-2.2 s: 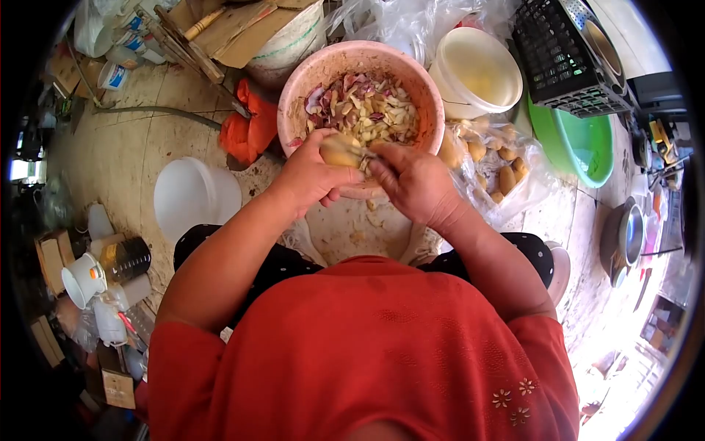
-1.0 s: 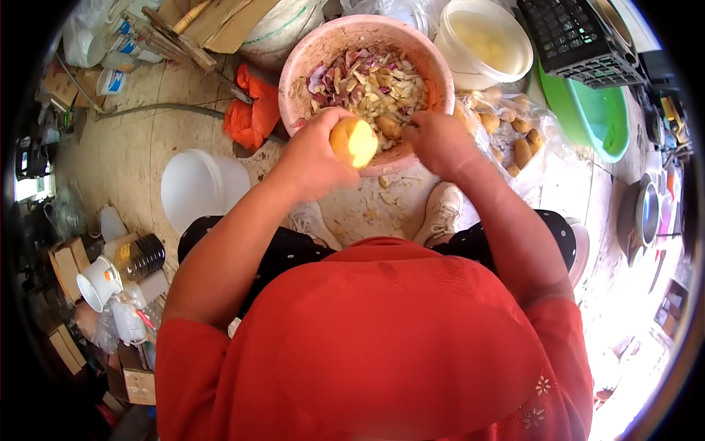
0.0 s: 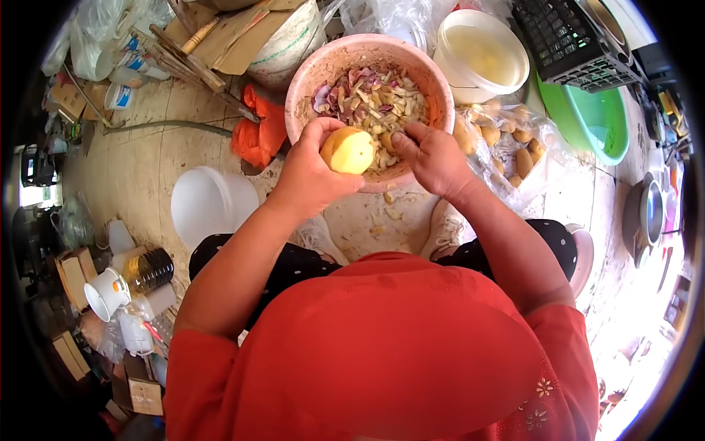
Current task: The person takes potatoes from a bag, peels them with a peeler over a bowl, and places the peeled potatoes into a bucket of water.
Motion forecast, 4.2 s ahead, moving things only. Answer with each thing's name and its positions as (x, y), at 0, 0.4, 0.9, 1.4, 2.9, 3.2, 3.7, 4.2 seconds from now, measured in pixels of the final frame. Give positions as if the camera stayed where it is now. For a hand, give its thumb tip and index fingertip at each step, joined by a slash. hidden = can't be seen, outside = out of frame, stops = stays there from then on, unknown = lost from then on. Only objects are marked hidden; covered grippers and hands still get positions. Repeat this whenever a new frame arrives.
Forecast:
metal peeler: (391, 123) (394, 141) (370, 136) (381, 123) (367, 142) (393, 125) (392, 124) (370, 144)
left hand: (359, 180)/(342, 126) (362, 184)/(350, 129) (353, 176)/(339, 124) (359, 174)/(345, 122) (358, 162)/(346, 125) (363, 173)/(356, 124) (360, 176)/(352, 115) (367, 175)/(354, 132)
right hand: (402, 139)/(409, 145) (404, 150)/(411, 154) (385, 159)/(399, 159) (395, 146)/(404, 153) (384, 162)/(397, 161) (402, 139)/(410, 148) (404, 142)/(410, 150) (388, 164)/(395, 166)

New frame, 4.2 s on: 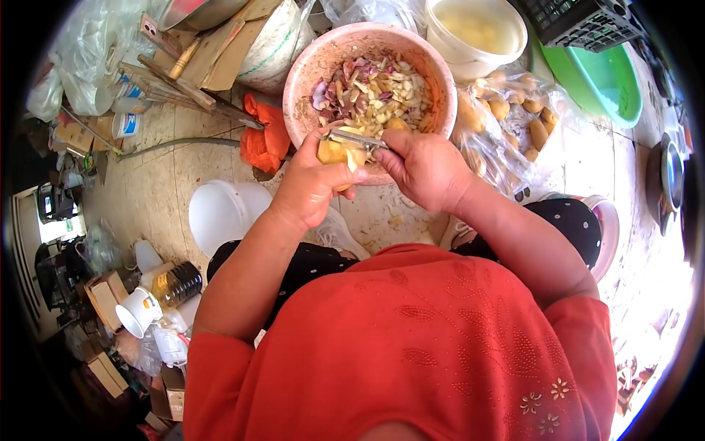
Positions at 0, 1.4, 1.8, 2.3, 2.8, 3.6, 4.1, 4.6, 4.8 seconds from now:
metal peeler: (360, 139) (381, 112) (388, 119) (360, 134) (353, 140) (413, 98) (398, 115) (356, 148) (402, 102)
left hand: (360, 172)/(344, 129) (347, 170)/(346, 125) (358, 186)/(357, 134) (352, 172)/(353, 128) (362, 162)/(345, 126) (364, 187)/(359, 136) (360, 186)/(360, 137) (365, 176)/(351, 138) (362, 181)/(353, 138)
right hand: (381, 157)/(391, 157) (389, 136)/(402, 138) (396, 130)/(406, 134) (379, 149)/(392, 150) (373, 156)/(388, 157) (407, 115)/(421, 121) (402, 128)/(412, 131) (377, 160)/(393, 158) (408, 111)/(423, 117)

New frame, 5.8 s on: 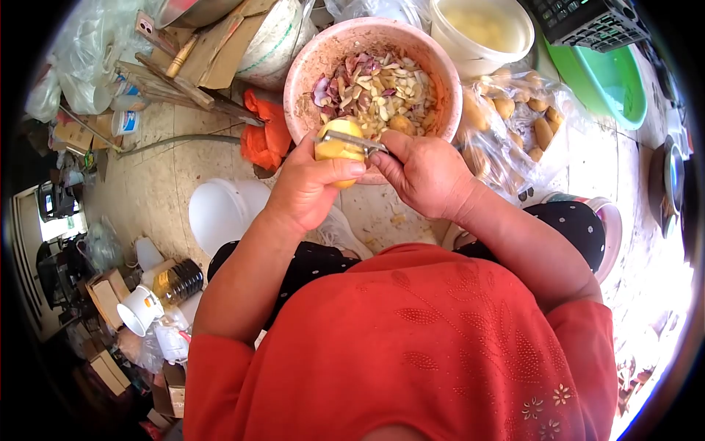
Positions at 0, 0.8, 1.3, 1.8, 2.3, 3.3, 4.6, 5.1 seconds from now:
large yellow potato: (340, 149) (356, 165) (345, 144) (339, 145) (342, 151) (339, 148) (338, 156) (356, 160)
metal peeler: (358, 141) (398, 114) (355, 150) (374, 127) (402, 100) (387, 114) (408, 89) (370, 133)
left hand: (354, 169)/(351, 129) (364, 201)/(370, 139) (361, 175)/(355, 131) (352, 165)/(348, 123) (339, 175)/(354, 128) (340, 170)/(345, 119) (341, 168)/(342, 125) (366, 181)/(365, 138)
right hand: (378, 161)/(393, 161) (407, 130)/(419, 139) (374, 169)/(385, 166) (384, 145)/(397, 147) (406, 112)/(415, 117) (396, 131)/(410, 137) (414, 108)/(427, 115) (381, 173)/(371, 117)

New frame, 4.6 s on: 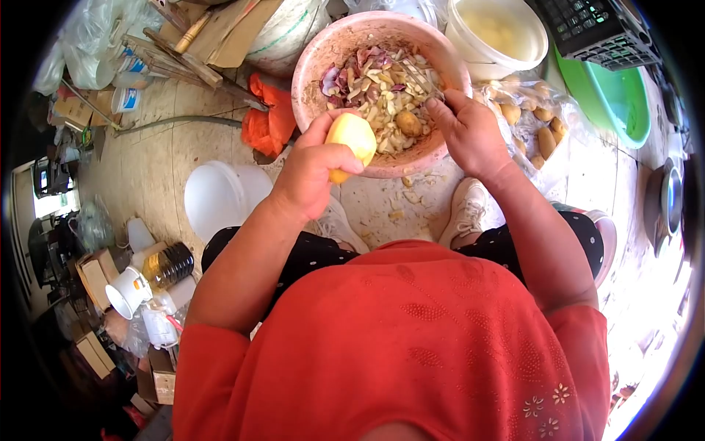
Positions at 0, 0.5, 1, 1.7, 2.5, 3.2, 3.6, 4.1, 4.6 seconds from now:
large yellow potato: (350, 144) (371, 150) (353, 133) (354, 143) (360, 148) (359, 146) (357, 144) (353, 141) (352, 131)
metal peeler: (425, 85) (386, 124) (411, 115) (382, 129) (382, 135) (386, 128) (383, 129) (406, 108) (371, 136)
left hand: (354, 156)/(356, 114) (380, 172)/(380, 129) (350, 121)/(367, 104) (374, 161)/(361, 121) (379, 171)/(367, 129) (376, 172)/(352, 128) (377, 157)/(363, 125) (368, 165)/(362, 122) (366, 154)/(357, 110)
right hand: (430, 104)/(442, 112) (394, 165)/(389, 108) (396, 131)/(399, 132) (395, 147)/(408, 148) (400, 152)/(416, 156) (408, 151)/(423, 151) (396, 149)/(412, 152) (417, 122)/(427, 129) (387, 161)/(404, 157)

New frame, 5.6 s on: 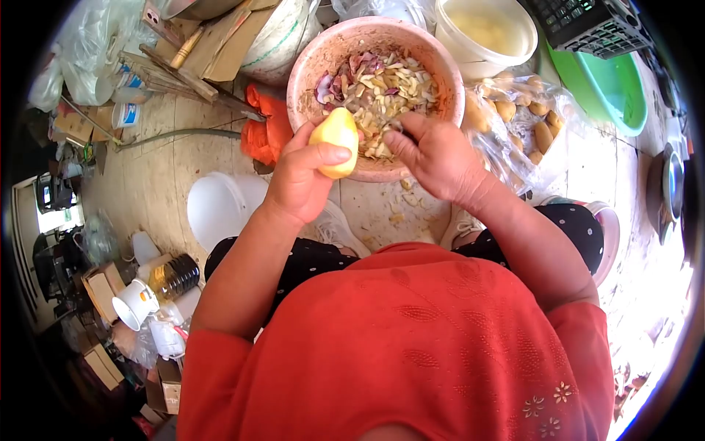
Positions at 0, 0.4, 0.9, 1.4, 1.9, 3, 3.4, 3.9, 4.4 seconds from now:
large yellow potato: (335, 142) (342, 152) (345, 153) (342, 152) (345, 154) (335, 150) (327, 142) (334, 142) (397, 125)
metal peeler: (384, 119) (391, 107) (401, 110) (408, 110) (396, 113) (369, 129) (378, 114) (387, 105) (418, 80)
left hand: (343, 157)/(348, 117) (350, 162)/(358, 124) (350, 161)/(356, 128) (348, 159)/(354, 125) (345, 163)/(358, 125) (333, 169)/(332, 127) (320, 171)/(333, 118) (327, 165)/(345, 112) (375, 178)/(363, 129)
right hand: (392, 139)/(407, 143) (407, 124)/(420, 131) (408, 124)/(419, 133) (412, 124)/(421, 130) (402, 132)/(419, 139) (385, 148)/(398, 152) (393, 135)/(405, 144) (399, 132)/(411, 137) (407, 116)/(411, 112)

